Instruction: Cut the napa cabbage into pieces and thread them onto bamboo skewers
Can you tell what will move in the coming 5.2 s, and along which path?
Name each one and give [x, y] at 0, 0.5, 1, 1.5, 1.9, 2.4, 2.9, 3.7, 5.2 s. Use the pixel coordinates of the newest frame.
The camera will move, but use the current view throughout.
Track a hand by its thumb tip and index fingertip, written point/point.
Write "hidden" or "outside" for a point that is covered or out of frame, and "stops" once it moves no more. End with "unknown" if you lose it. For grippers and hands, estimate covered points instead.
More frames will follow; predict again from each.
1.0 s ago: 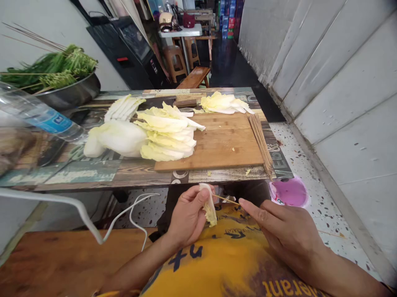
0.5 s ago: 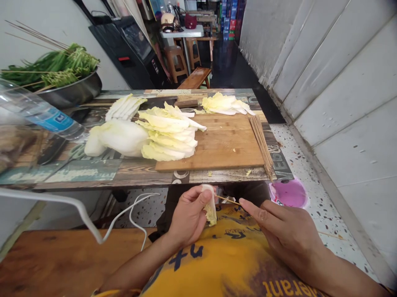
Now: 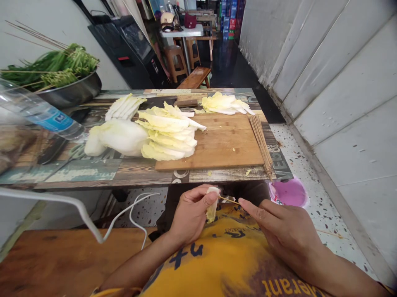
napa cabbage leaf piece: [212, 207] [214, 200] [213, 200] [213, 199] [215, 197] [220, 191] [231, 203] [225, 203] [271, 181]
bamboo skewer: [233, 201] [237, 194] [238, 194] [239, 194] [239, 195] [238, 197] [236, 204] [233, 217] hidden
left hand: [218, 192]/[216, 195] [221, 190]/[223, 193] [220, 186]/[221, 190] [220, 187]/[221, 191] [221, 190]/[224, 196] [223, 193]/[226, 199] [232, 206]/[238, 207] [226, 209]/[230, 204] unknown
right hand: [262, 213]/[240, 201] [258, 205]/[241, 193] [264, 207]/[245, 194] [264, 208]/[244, 194] [265, 209]/[245, 195] [262, 208]/[243, 197] [246, 207]/[234, 209] [251, 206]/[237, 200] [295, 195]/[287, 198]

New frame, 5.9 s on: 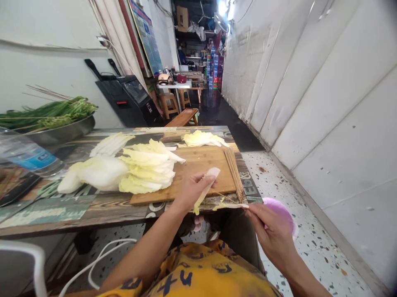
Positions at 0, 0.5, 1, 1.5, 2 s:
napa cabbage leaf piece: [230, 205] [222, 210] [221, 210] [221, 212] [221, 218]
bamboo skewer: [234, 201] [223, 196] [223, 197] [225, 198] [225, 201]
napa cabbage leaf piece: [205, 189] [193, 205] [194, 206] stops
left hand: [214, 175]/[215, 180] [203, 186]/[205, 190] [204, 187]/[206, 192] [205, 189]/[206, 193] [208, 194]/[206, 202]
right hand: [250, 214]/[242, 209] [240, 209]/[231, 203] [241, 209]/[231, 204] [241, 211]/[232, 205] [242, 211]/[230, 207]

